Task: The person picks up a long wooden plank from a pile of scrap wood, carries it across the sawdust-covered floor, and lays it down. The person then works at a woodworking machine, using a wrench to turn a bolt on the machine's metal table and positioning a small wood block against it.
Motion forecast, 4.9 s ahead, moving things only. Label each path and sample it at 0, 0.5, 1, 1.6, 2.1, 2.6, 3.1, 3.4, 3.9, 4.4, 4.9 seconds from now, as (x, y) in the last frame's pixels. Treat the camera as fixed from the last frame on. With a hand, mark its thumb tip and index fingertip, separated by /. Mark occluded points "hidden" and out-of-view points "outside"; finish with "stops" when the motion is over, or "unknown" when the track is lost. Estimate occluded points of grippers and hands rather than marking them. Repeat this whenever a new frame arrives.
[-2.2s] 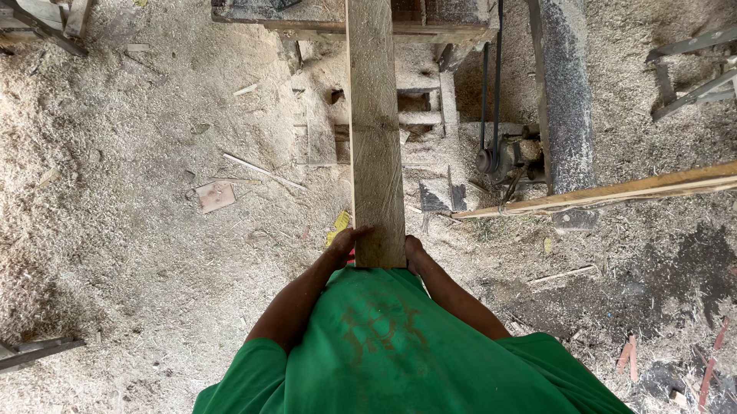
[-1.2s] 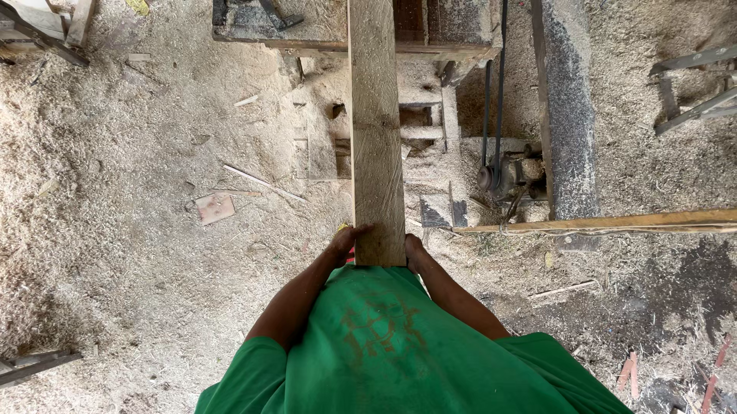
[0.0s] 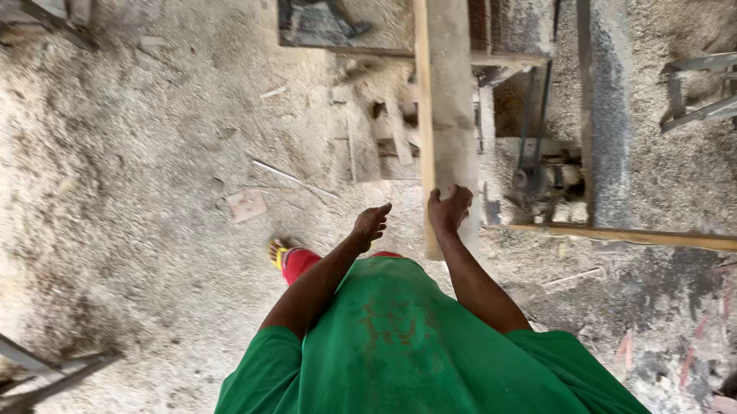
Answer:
wide wooden plank: (447, 129) (488, 114) (488, 114) (488, 114) (488, 114) (488, 114) outside outside outside outside outside
left hand: (388, 205)/(386, 212) (266, 114)/(273, 124) outside outside outside outside outside outside outside outside outside
right hand: (435, 186)/(446, 187) (284, 119)/(291, 121) outside outside outside outside outside outside outside outside outside

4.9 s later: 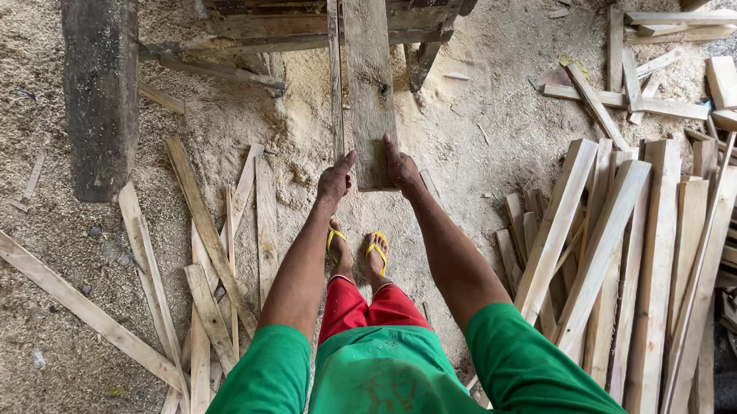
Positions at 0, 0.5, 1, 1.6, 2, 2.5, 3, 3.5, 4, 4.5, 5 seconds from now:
wide wooden plank: (370, 92) (371, 104) (372, 110) (370, 119) (371, 128) (371, 142) (371, 157) (371, 171) (372, 186) (373, 198) (375, 209)
thin wooden strip: (335, 83) (336, 92) (335, 95) (334, 99) (332, 103) (331, 111) (332, 123) (332, 131) (332, 138) (332, 145) (331, 151)
left hand: (353, 154)/(347, 178) (355, 168)/(348, 188) (355, 177)/(349, 197) (353, 194)/(352, 193) (353, 204)/(352, 206) (352, 221)/(349, 216) (353, 235)/(351, 228) (354, 247)/(351, 238) (352, 264)/(348, 253) (353, 278)/(349, 266) (352, 289)/(349, 276)
right hand: (388, 136)/(383, 166) (390, 152)/(386, 180) (391, 160)/(386, 187) (389, 176)/(386, 204) (389, 187)/(386, 215) (390, 203)/(384, 226) (391, 218)/(386, 242) (392, 232)/(387, 255) (392, 248)/(385, 264) (393, 264)/(389, 283) (394, 276)/(387, 296)

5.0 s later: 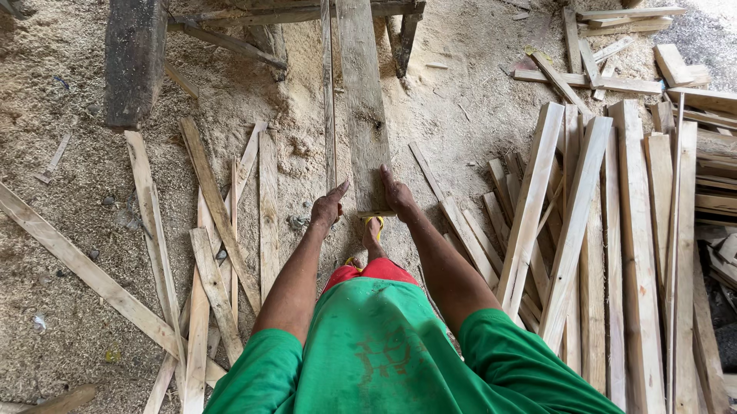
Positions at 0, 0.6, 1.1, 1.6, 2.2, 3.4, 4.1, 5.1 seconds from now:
wide wooden plank: (364, 106) (368, 125) (370, 146) (373, 165) (376, 180) (377, 201) (378, 218) (383, 246)
thin wooden strip: (328, 97) (331, 115) (332, 137) (333, 155) (334, 171) (333, 190) (333, 208) (334, 235)
left hand: (347, 183)/(345, 186) (350, 200)/(349, 202) (352, 215)/(351, 213) (354, 229)/(352, 227) (354, 244)/(351, 240) (354, 268)/(353, 261) (354, 287)/(351, 278) (356, 313)/(354, 302)
right hand: (382, 165)/(378, 198) (387, 182)/(383, 210) (388, 197)/(387, 223) (389, 213)/(390, 228) (394, 226)/(387, 248) (394, 250)/(388, 268) (396, 270)/(389, 286) (400, 296)/(393, 310)

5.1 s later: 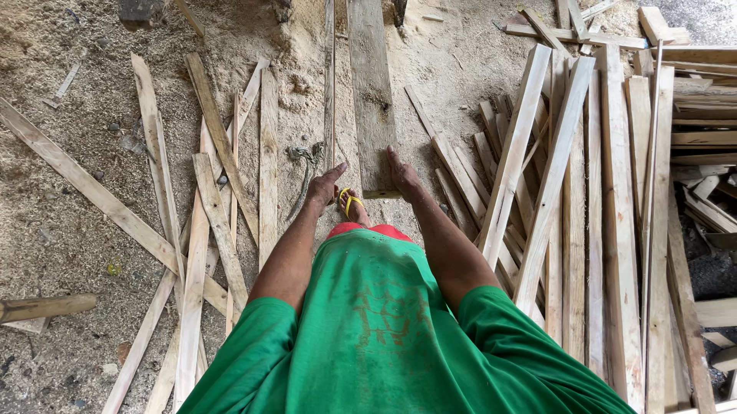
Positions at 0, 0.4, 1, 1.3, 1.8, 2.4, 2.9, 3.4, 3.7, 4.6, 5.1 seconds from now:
wide wooden plank: (373, 98) (374, 112) (374, 129) (374, 140) (376, 160) (377, 175) (375, 190) (380, 214) (385, 229) (364, 297) (369, 304)
thin wooden strip: (329, 87) (331, 102) (330, 120) (330, 130) (330, 151) (331, 167) (328, 183) (332, 210) (342, 241) (308, 325) (295, 332)
left hand: (347, 164)/(346, 166) (348, 174)/(346, 175) (348, 193)/(347, 193) (349, 201)/(347, 201) (349, 218)/(347, 215) (350, 234)/(348, 232) (348, 250)/(348, 248) (351, 291)/(348, 297) (351, 337)/(354, 327) (304, 413)/(314, 390) outside/(295, 400)
right hand: (387, 143)/(381, 172) (388, 153)/(383, 181) (389, 173)/(384, 196) (390, 183)/(386, 206) (391, 201)/(384, 221) (391, 216)/(383, 236) (390, 232)/(381, 249) (396, 267)/(394, 280) (395, 308)/(407, 313) (361, 373)/(374, 359) (366, 372)/(378, 362)

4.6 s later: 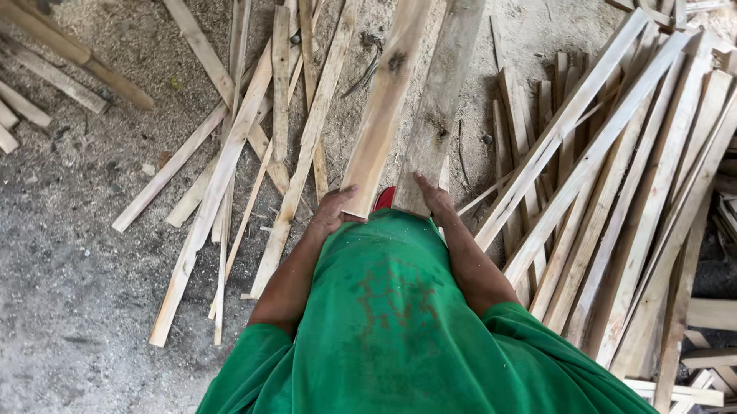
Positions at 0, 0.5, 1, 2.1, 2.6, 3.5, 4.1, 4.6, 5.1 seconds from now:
wide wooden plank: (441, 106) (444, 121) (433, 122) (432, 107) (429, 108) (401, 102) (418, 92) (398, 119) (420, 114)
thin wooden strip: (386, 109) (366, 123) (341, 125) stops
left hand: (356, 185)/(363, 184) (329, 191)/(340, 194) (302, 197)/(319, 192) (418, 171)/(416, 191) (411, 186)/(414, 196) (367, 182)/(372, 183) (385, 182)/(382, 186) (358, 204)/(360, 199) (391, 211)/(391, 215)
right hand: (415, 172)/(420, 184) (420, 173)/(421, 189) (406, 172)/(420, 189) (396, 188)/(433, 185) (412, 184)/(428, 179) (387, 145)/(403, 145) (406, 149)/(402, 152) (381, 175)/(378, 179) (414, 182)/(419, 174)

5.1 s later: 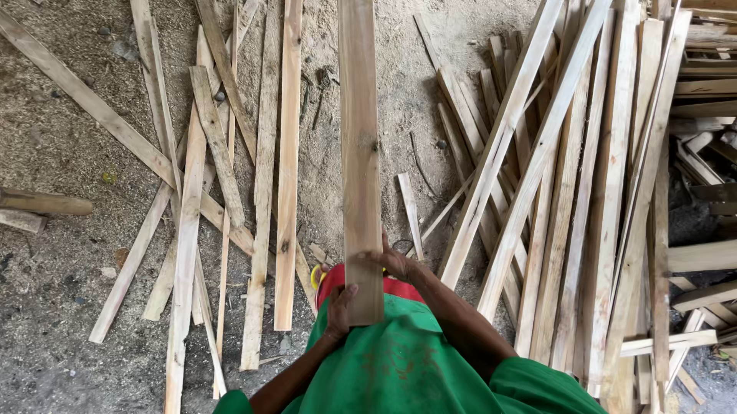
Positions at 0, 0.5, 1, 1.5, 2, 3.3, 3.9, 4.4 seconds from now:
wide wooden plank: (360, 161) (361, 88) outside outside stops
left hand: (351, 285)/(354, 286) (356, 184)/(362, 188) outside outside outside outside outside outside
right hand: (366, 254)/(371, 236) (369, 146)/(359, 152) outside outside outside outside outside outside

